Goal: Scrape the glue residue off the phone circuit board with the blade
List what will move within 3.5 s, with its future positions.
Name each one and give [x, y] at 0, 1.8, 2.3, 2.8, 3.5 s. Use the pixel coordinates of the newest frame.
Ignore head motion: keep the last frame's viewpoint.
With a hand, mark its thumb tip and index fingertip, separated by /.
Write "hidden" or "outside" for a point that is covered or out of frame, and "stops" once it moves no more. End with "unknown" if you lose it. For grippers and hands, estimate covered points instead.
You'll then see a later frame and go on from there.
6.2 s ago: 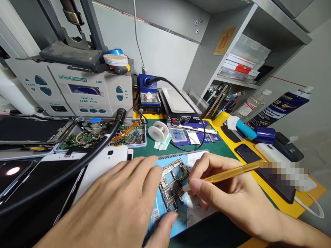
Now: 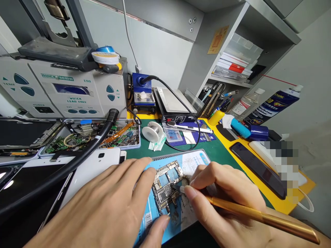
gold-handled craft knife: [248, 213] [216, 171] [218, 170] stops
right hand: [191, 190]/[201, 202] [178, 191]/[190, 188] [178, 192]/[192, 186] [173, 194]/[192, 188] [172, 194]/[193, 188]

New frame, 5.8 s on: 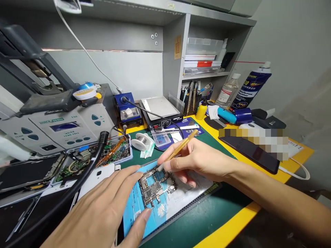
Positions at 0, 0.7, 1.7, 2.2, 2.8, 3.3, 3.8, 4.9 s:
gold-handled craft knife: [178, 149] [176, 136] [187, 123] [189, 123] [195, 120] [197, 122] [198, 122] [188, 146]
right hand: [163, 173]/[163, 169] [160, 153]/[167, 159] [170, 127]/[165, 125] [172, 123]/[168, 123] [180, 117]/[173, 118] [179, 121]/[172, 122] [180, 122]/[173, 123] [180, 119]/[174, 151]

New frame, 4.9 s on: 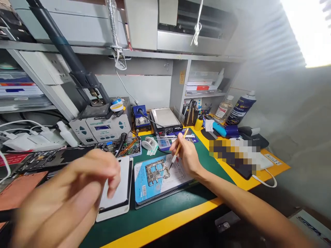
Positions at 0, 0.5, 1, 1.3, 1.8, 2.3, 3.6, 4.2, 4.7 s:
gold-handled craft knife: [178, 148] [178, 149] [174, 146] [167, 147] [172, 145] [173, 146] [181, 147] [178, 148] [174, 149]
right hand: [175, 131]/[170, 151] [173, 132]/[171, 155] [164, 137]/[162, 147] [157, 139]/[156, 142] [164, 152]/[167, 153] [169, 150]/[169, 152] [167, 155]/[173, 157] [167, 153]/[172, 155] [168, 151]/[171, 152]

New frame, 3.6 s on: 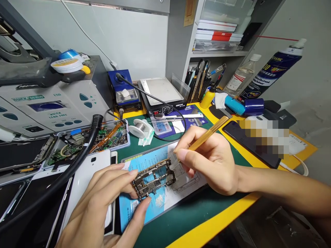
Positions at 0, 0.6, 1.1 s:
gold-handled craft knife: [202, 140] [195, 141] [184, 142]
left hand: [134, 191]/[136, 177] [133, 195]/[132, 173] [136, 189]/[136, 168]
right hand: [174, 156]/[186, 159] [173, 151]/[183, 154] [175, 146]/[179, 148]

